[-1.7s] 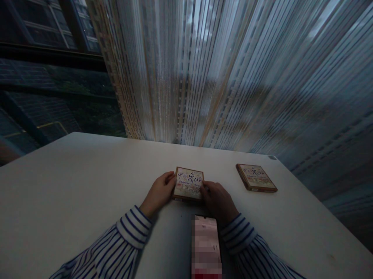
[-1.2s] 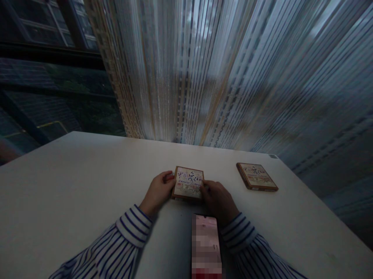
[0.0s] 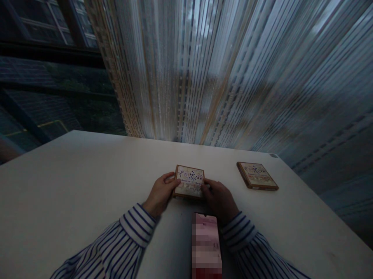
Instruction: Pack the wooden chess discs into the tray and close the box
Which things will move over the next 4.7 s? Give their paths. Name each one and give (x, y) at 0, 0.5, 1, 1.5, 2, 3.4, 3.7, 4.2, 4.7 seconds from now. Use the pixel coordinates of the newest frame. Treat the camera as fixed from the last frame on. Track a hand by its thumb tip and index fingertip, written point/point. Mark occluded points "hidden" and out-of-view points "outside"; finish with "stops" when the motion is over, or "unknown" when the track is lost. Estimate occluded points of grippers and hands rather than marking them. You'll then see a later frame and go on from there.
square Chinese chess box with printed lid: (189, 182) (191, 179) (191, 181) (192, 181) (192, 180) (223, 188) (237, 197) (261, 209) (275, 216)
left hand: (180, 180)/(176, 173) (182, 179)/(180, 170) (180, 178)/(185, 179) (180, 177)/(186, 177) (180, 178)/(184, 176) (207, 186)/(206, 186) (222, 194)/(215, 194) (250, 205)/(237, 206) (265, 210)/(252, 212)
right hand: (204, 185)/(201, 181) (206, 178)/(202, 176) (207, 180)/(202, 177) (208, 180)/(204, 175) (209, 179)/(205, 175) (244, 188)/(236, 185) (259, 197)/(250, 193) (283, 208)/(270, 202) (295, 214)/(282, 209)

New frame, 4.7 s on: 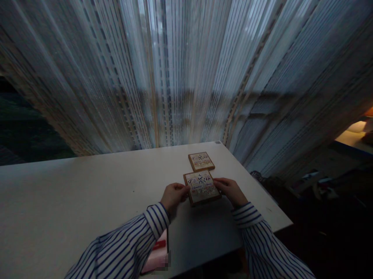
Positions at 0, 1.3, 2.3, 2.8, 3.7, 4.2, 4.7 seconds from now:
square Chinese chess box with printed lid: (202, 188) (213, 185) (214, 184) stops
left hand: (193, 186)/(187, 190) (202, 186)/(200, 188) (213, 196)/(208, 188) (214, 199)/(208, 192) (209, 201)/(205, 187) stops
right hand: (213, 182)/(211, 181) (223, 181)/(221, 180) (223, 181)/(222, 180) (223, 181)/(222, 181) (222, 198)/(220, 185) stops

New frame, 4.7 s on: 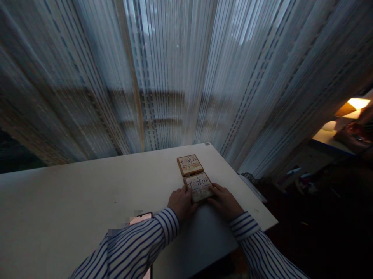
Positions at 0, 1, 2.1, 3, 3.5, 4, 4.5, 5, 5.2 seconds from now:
left hand: (196, 205)/(191, 191) (197, 204)/(191, 191) (197, 205)/(192, 192) (184, 201)/(183, 190) (164, 195)/(165, 195) (145, 202)/(147, 198) (130, 212)/(132, 204) (118, 225)/(123, 218) (115, 230)/(122, 222)
right hand: (210, 200)/(207, 187) (210, 200)/(207, 187) (209, 200)/(207, 187) (211, 196)/(212, 184) (209, 194)/(208, 193) (199, 196)/(198, 194) (192, 201)/(191, 195) (177, 211)/(175, 205) (170, 218)/(167, 211)

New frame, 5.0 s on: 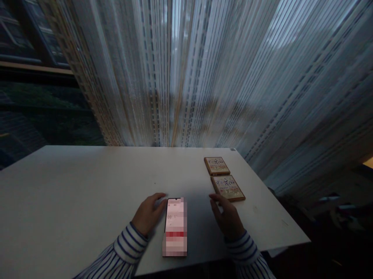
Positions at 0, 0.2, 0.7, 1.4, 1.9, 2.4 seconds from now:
left hand: (165, 200)/(165, 196) (163, 203)/(165, 200) (161, 211)/(165, 206) (164, 217)/(168, 206) (165, 214)/(168, 205) (162, 211)/(168, 205)
right hand: (212, 201)/(210, 196) (206, 205)/(203, 200) (192, 217)/(186, 210) (186, 218)/(179, 208) (185, 218)/(178, 206) (183, 235)/(181, 217)

